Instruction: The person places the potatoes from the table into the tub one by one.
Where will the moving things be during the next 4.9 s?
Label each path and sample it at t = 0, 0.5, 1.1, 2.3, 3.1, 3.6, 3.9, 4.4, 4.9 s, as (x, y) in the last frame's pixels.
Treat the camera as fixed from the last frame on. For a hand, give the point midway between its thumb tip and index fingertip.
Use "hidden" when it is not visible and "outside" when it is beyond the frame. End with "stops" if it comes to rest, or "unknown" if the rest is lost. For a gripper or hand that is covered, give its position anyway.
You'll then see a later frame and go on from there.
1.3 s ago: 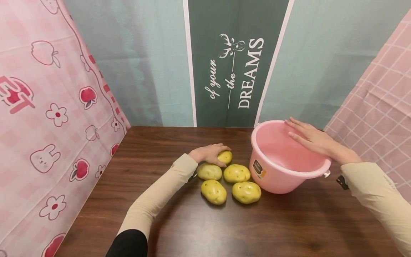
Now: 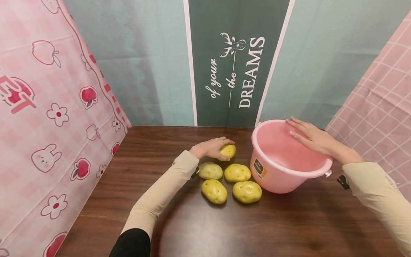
small yellow potato: (227, 151) (228, 148) (230, 144) (233, 138) (233, 133) (236, 130) (237, 127) (240, 123) (242, 122)
left hand: (236, 153) (237, 149) (239, 145) (242, 139) (242, 134) (244, 131) (246, 128) (250, 124) (253, 123)

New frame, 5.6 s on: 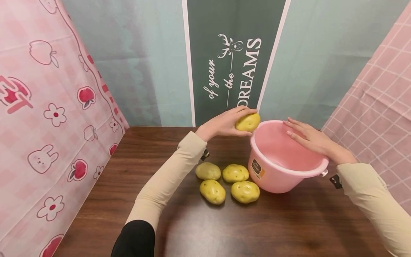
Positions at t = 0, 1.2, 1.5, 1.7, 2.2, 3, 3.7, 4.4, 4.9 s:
small yellow potato: (248, 123) (258, 124) (260, 125) (261, 125) (291, 169) stops
left hand: (260, 123) (270, 125) (273, 126) (274, 126) (273, 126) (257, 130) (251, 138) (248, 146) (249, 150)

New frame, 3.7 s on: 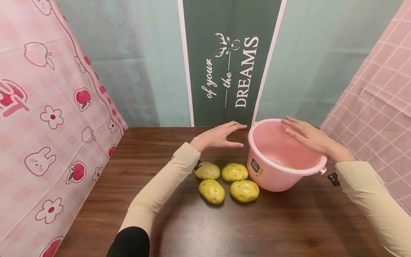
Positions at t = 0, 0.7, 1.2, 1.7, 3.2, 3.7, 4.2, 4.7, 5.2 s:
left hand: (249, 137) (247, 146) (247, 150) (246, 153) (246, 165) (246, 169) (246, 174) stops

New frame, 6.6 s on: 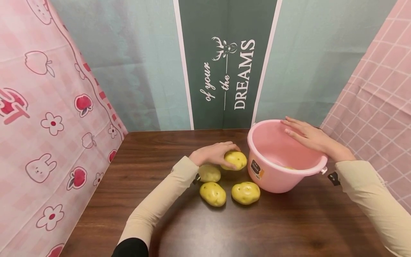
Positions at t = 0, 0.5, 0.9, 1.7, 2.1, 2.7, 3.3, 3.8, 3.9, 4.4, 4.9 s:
large yellow potato: (234, 161) (234, 155) (234, 152) (232, 147) (230, 144) (230, 140) (232, 135) (236, 132) (237, 131) (243, 130) (249, 129)
left hand: (243, 162) (243, 157) (243, 154) (240, 148) (238, 145) (238, 141) (241, 136) (245, 132) (246, 132) (252, 130) (258, 130)

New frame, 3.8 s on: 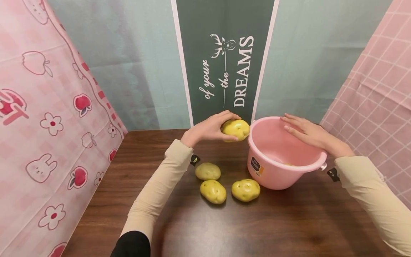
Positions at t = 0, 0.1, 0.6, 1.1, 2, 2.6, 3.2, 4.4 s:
large yellow potato: (235, 130) (236, 129) (242, 128) (248, 127) (258, 127) (261, 128) (262, 130) (266, 153)
left hand: (244, 130) (245, 130) (251, 128) (257, 128) (267, 128) (271, 128) (272, 129) (254, 130)

